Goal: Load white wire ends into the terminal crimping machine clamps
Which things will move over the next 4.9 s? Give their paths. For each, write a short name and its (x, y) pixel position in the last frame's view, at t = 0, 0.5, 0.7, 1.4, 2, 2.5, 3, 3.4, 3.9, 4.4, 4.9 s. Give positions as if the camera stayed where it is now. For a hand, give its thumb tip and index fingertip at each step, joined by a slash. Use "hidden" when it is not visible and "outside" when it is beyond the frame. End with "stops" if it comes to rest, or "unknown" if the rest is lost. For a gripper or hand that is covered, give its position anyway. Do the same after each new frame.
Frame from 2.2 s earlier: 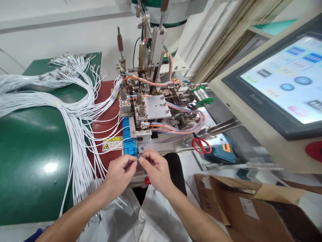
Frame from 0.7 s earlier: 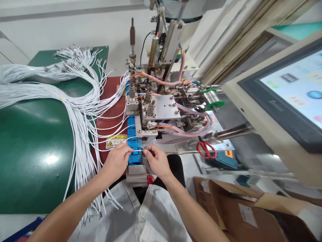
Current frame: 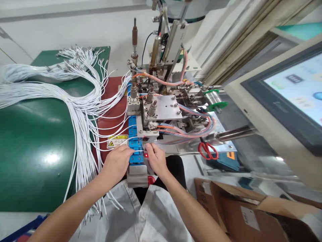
white cable: (137, 151) (127, 142) stops
white cable: hidden (114, 209) (123, 205) (138, 162) (142, 155) (141, 155) (139, 154) (139, 156) (139, 154) (139, 152) (138, 151)
left hand: (130, 153)/(136, 153) (114, 194)/(115, 207) (125, 191)/(127, 203) (138, 159)/(146, 148) (139, 156)/(142, 154) (138, 155)/(141, 156) (137, 155)/(141, 155) (136, 158)/(139, 159) (137, 156)/(141, 147) (134, 153)/(138, 154) (130, 151)/(134, 153)
right hand: (147, 144)/(149, 154) (165, 145)/(160, 155) (163, 147)/(159, 157) (146, 160)/(144, 163) (146, 155)/(144, 158) (145, 154)/(143, 159) (144, 154)/(143, 157) (145, 154)/(144, 162) (144, 153)/(143, 157) (148, 150)/(147, 155) (147, 151)/(145, 154)

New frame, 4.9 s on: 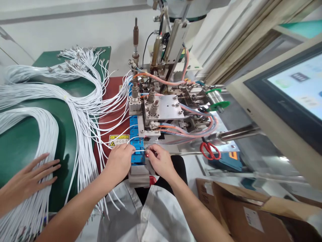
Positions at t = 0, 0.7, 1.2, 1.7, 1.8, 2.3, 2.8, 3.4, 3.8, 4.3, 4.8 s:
white cable: (139, 151) (139, 151) (127, 140) stops
white cable: hidden hidden hidden hidden (131, 187) (148, 156) (148, 157) (145, 158) (145, 159) (142, 158) (141, 157)
right hand: (148, 151)/(147, 154) (151, 144)/(151, 154) (168, 147)/(161, 157) (171, 152)/(165, 162) (170, 153)/(164, 163) (157, 160)/(152, 160) (156, 157)/(153, 158) (151, 157)/(149, 160) (151, 158)/(149, 162) (149, 158)/(148, 161) (148, 158)/(149, 164)

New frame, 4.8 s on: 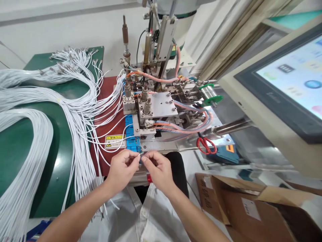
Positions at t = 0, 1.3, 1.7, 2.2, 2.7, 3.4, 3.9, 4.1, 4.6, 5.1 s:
white cable: (139, 156) (134, 150) (135, 150) (134, 150) (135, 151) (133, 147) (121, 144) stops
white cable: hidden hidden hidden hidden hidden hidden hidden (146, 167) (150, 159) (148, 158)
left hand: (138, 157)/(140, 158) (128, 150)/(132, 152) (129, 151)/(133, 152) (128, 151)/(132, 153) (128, 152)/(131, 152) (126, 157)/(132, 153) unknown
right hand: (144, 156)/(145, 163) (145, 150)/(144, 154) (144, 145)/(143, 151) (143, 144)/(146, 154) (143, 144)/(146, 153) (150, 142)/(151, 152) unknown

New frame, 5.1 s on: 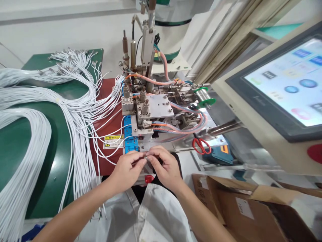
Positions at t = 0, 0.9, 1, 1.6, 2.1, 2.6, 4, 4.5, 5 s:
white cable: (145, 157) (141, 153) (140, 153) (139, 153) (139, 152) (134, 150) (133, 150) (133, 150) (120, 142)
left hand: (144, 159)/(149, 162) (140, 154)/(142, 155) (140, 154)/(142, 156) (138, 155)/(140, 158) (139, 154)/(140, 156) (128, 152)/(133, 151) (127, 151)/(131, 153) (127, 151)/(131, 153) (122, 159)/(130, 153)
right hand: (150, 155)/(147, 157) (145, 153)/(144, 156) (145, 153)/(143, 156) (144, 153)/(144, 159) (143, 152)/(142, 154) (143, 149)/(142, 153) (142, 149)/(142, 153) (141, 143)/(143, 153) (155, 141)/(151, 149)

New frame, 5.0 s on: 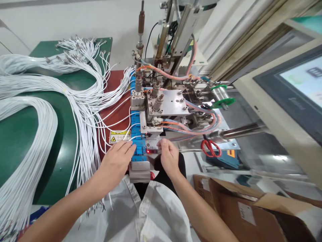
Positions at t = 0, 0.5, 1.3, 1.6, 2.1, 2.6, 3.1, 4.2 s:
white cable: hidden (125, 184) (153, 154) (152, 155) (151, 153) (150, 151) (148, 151) (144, 149)
left hand: (128, 155)/(137, 150) (125, 183)/(122, 193) (149, 155)/(156, 152) (150, 157)/(153, 158) (148, 154)/(152, 155) (149, 152)/(149, 155) (145, 152)/(147, 154) (140, 150)/(144, 148)
right hand: (164, 139)/(159, 147) (167, 148)/(162, 159) (159, 155)/(155, 156) (156, 151)/(154, 155) (155, 151)/(152, 155) (154, 151)/(152, 154) (152, 151)/(151, 154) (151, 148)/(150, 152)

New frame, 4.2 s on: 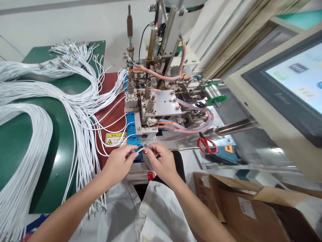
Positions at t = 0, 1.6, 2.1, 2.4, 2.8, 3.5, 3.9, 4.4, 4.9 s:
white cable: (140, 151) (136, 148) (124, 140) stops
white cable: hidden hidden hidden hidden (144, 160) (146, 152) (145, 154) (142, 154) (139, 151)
left hand: (136, 152)/(140, 149) (129, 152)/(133, 152) (122, 161)/(131, 156) (106, 191)/(102, 199) (134, 159)/(135, 163) (143, 155)/(147, 153) (142, 155)/(146, 156) (140, 155)/(144, 156) (138, 154)/(140, 155)
right hand: (147, 149)/(146, 153) (145, 143)/(146, 152) (155, 142)/(151, 148) (160, 147)/(155, 154) (160, 156)/(152, 157) (153, 154)/(150, 154) (148, 152)/(147, 154) (148, 153)/(147, 158) (146, 157)/(145, 163)

